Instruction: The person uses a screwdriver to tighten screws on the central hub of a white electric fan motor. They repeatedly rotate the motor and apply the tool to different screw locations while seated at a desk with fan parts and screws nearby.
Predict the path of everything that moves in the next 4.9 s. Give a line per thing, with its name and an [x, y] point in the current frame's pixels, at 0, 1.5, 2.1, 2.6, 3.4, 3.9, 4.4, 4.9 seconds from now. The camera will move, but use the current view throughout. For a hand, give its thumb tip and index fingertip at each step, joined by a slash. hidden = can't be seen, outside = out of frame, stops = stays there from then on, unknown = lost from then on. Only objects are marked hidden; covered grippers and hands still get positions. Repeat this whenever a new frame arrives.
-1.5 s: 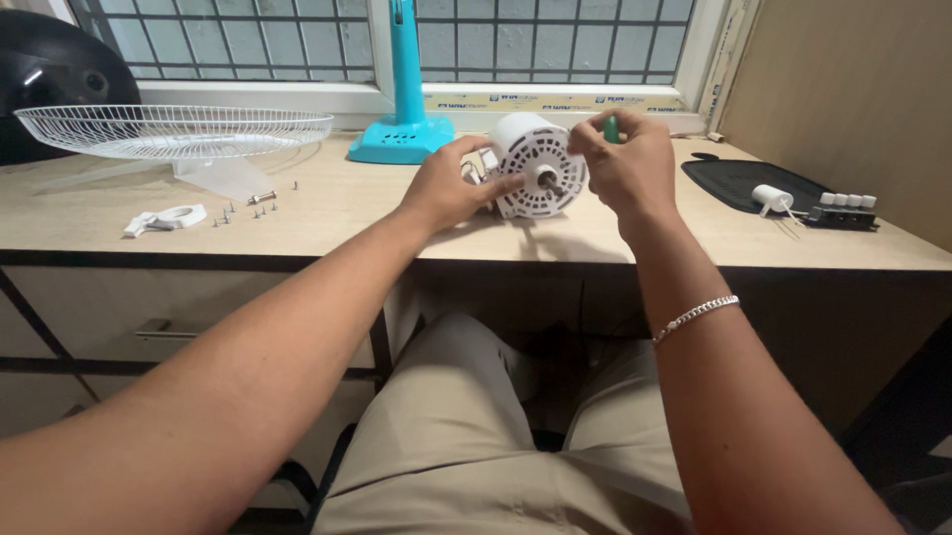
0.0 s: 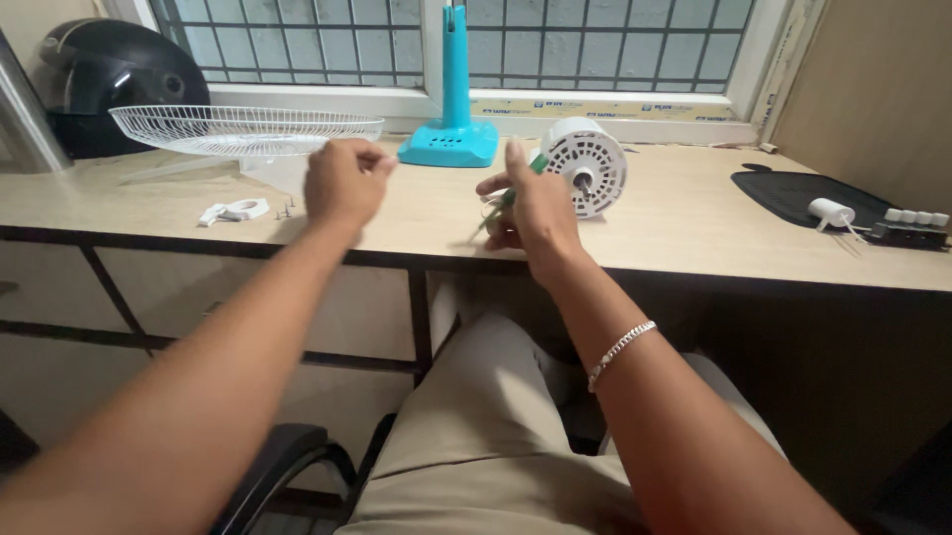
white fan motor: [580, 168] [558, 177] [577, 172] [561, 172] stops
green-handled screwdriver: [515, 192] [616, 157] [662, 188] [632, 196] [618, 193] stops
left hand: [392, 163]/[385, 162] [521, 198]/[520, 155] [539, 206]/[532, 166] [524, 210]/[513, 156] [561, 219]/[560, 125] [551, 219]/[539, 134] stops
right hand: [514, 145]/[484, 194] [591, 127]/[573, 140] [641, 171]/[639, 185] [626, 184]/[622, 189] [631, 175]/[609, 197] [630, 174]/[608, 199] [619, 169]/[614, 190] [612, 178]/[609, 192]

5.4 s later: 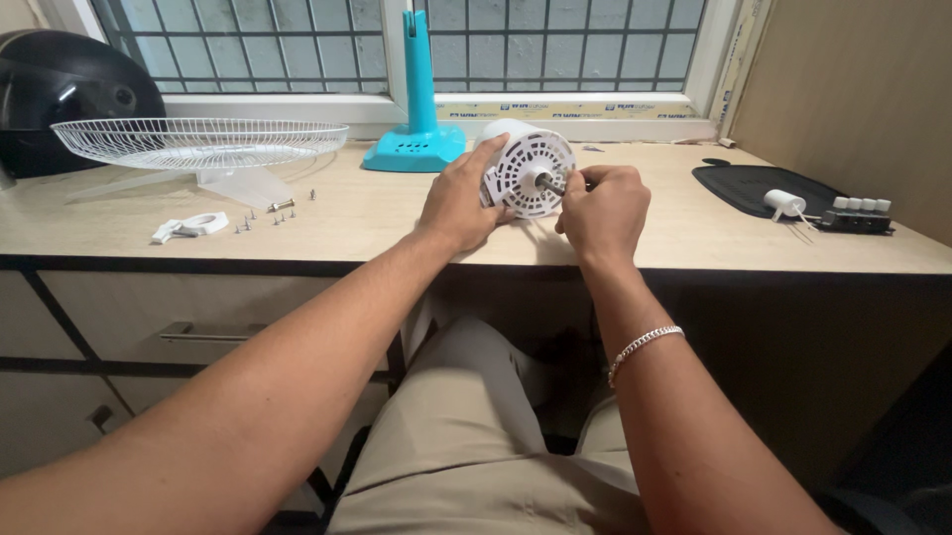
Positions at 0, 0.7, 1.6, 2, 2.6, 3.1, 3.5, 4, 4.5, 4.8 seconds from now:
green-handled screwdriver: [582, 183] [581, 183] [584, 174] [587, 177] [593, 175] [616, 200] stops
left hand: [515, 218]/[503, 136] [512, 213]/[489, 154] [520, 196]/[469, 134] [522, 195]/[484, 147] [509, 220]/[464, 152] [511, 240]/[460, 146] [511, 242]/[486, 179] stops
right hand: [568, 169]/[571, 178] [572, 182]/[574, 171] [578, 157]/[590, 174] [571, 168]/[581, 178] [580, 164]/[585, 170] [605, 170]/[609, 202] [597, 177]/[609, 189] [600, 202]/[603, 193] [604, 184]/[618, 204] [607, 181]/[612, 207]

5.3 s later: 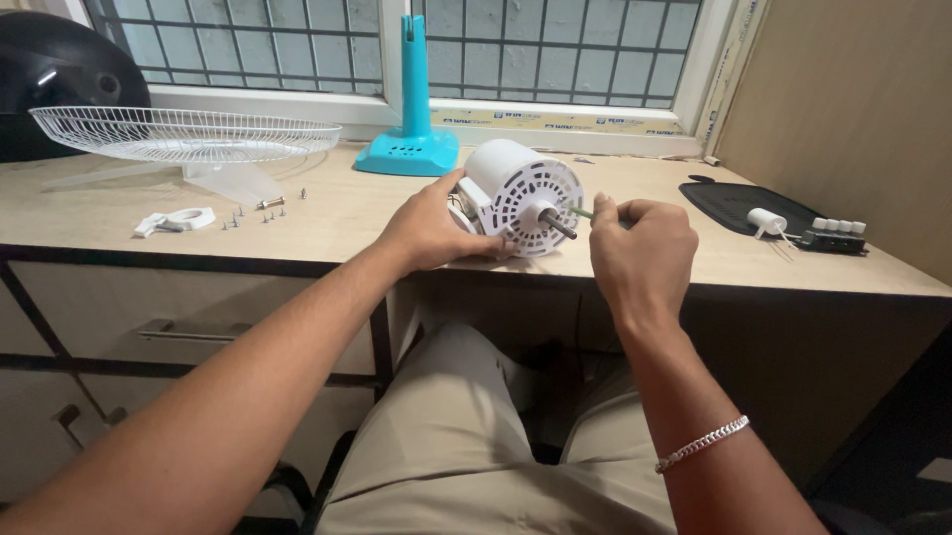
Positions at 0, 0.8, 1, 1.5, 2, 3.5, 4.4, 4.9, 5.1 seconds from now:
white fan motor: [524, 196] [521, 195] [520, 196] [520, 196] [519, 195] [521, 197] [523, 197] [513, 191] [505, 188]
green-handled screwdriver: [604, 218] [606, 218] [603, 218] [603, 217] [599, 220] [600, 220] [611, 211] [586, 212] [584, 212]
left hand: [505, 253]/[475, 181] [501, 252]/[477, 183] [501, 254]/[480, 190] [501, 255]/[478, 184] [498, 252]/[471, 181] [501, 253]/[473, 182] [504, 254]/[472, 177] [493, 232]/[457, 175] [480, 229]/[453, 181]
right hand: [601, 196]/[604, 221] [587, 201]/[597, 211] [582, 199]/[593, 208] [578, 204]/[588, 202] [584, 197]/[588, 220] [577, 204]/[593, 215] [610, 195]/[608, 207] [581, 208]/[584, 200] [565, 203]/[554, 193]

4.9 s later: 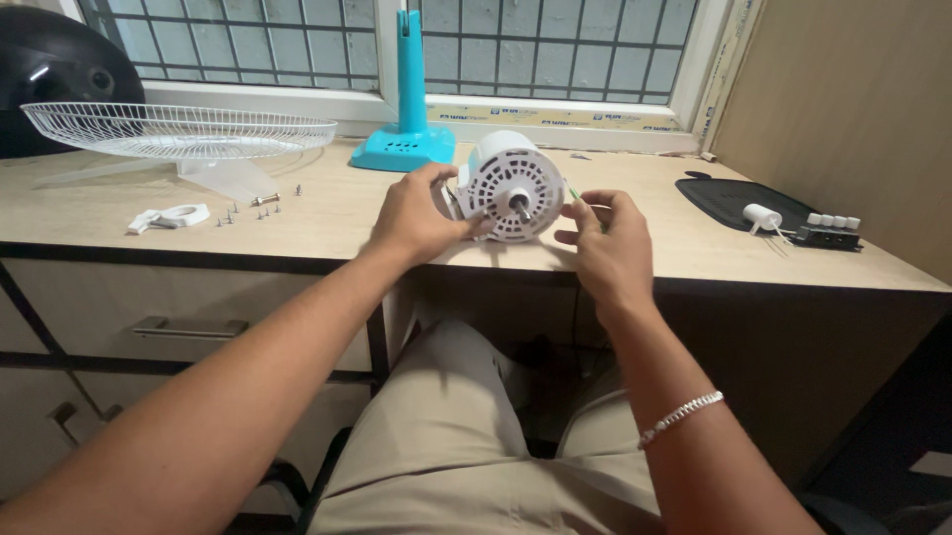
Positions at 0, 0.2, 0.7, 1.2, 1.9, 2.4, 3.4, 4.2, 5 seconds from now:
white fan motor: [512, 187] [504, 185] [487, 179] [481, 175] [478, 172] stops
green-handled screwdriver: [585, 208] [583, 209] [555, 201] [542, 206] [540, 209] [549, 200] [531, 204] stops
left hand: [492, 229]/[455, 172] [479, 225]/[451, 178] [520, 234]/[472, 226] [499, 196]/[481, 198] [499, 203]/[472, 219] [460, 147]/[481, 225] [483, 199]/[477, 213] [488, 184]/[492, 212] [484, 186]/[502, 215]
right hand: [580, 204]/[583, 196] [564, 199]/[553, 189] [545, 188]/[531, 190] [528, 222]/[519, 192] [506, 231]/[515, 191] [534, 197]/[539, 185] [522, 197]/[526, 196] [529, 201]/[517, 207] [523, 198]/[518, 206]

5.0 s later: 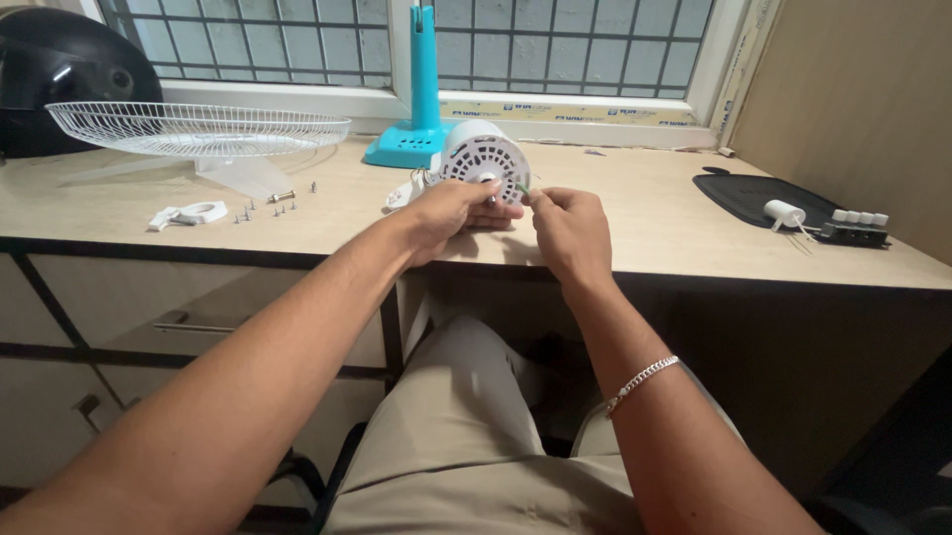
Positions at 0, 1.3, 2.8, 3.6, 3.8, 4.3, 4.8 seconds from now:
green-handled screwdriver: [538, 199] [531, 196] [523, 192] [522, 195] [520, 195] [518, 195] [527, 194]
left hand: [495, 181]/[513, 210] [498, 185]/[510, 205] [488, 183]/[487, 206] [486, 185]/[487, 208] [487, 186]/[494, 206] stops
right hand: [534, 193]/[529, 201] [511, 183]/[522, 193] [512, 185]/[521, 185] [509, 185]/[517, 187] [511, 190]/[512, 191] [511, 196]/[510, 183] [512, 182]/[523, 173]

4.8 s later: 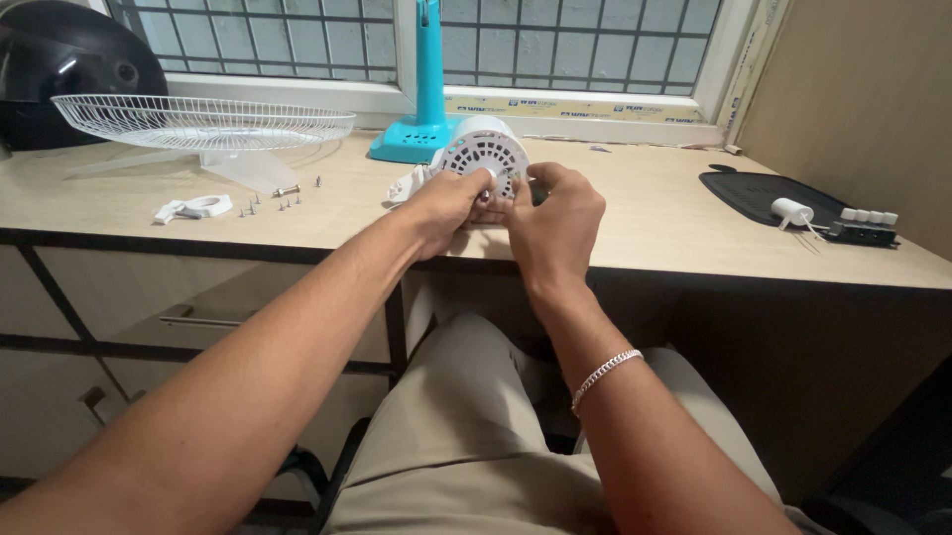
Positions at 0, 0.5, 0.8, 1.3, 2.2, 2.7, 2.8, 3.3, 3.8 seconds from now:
right hand: [519, 178]/[530, 169] [520, 161]/[534, 179] [524, 170]/[527, 191] [519, 186]/[520, 173] [524, 198]/[521, 186] [521, 174]/[529, 192] [519, 175]/[524, 187] [513, 190]/[518, 182] [536, 182]/[533, 201]

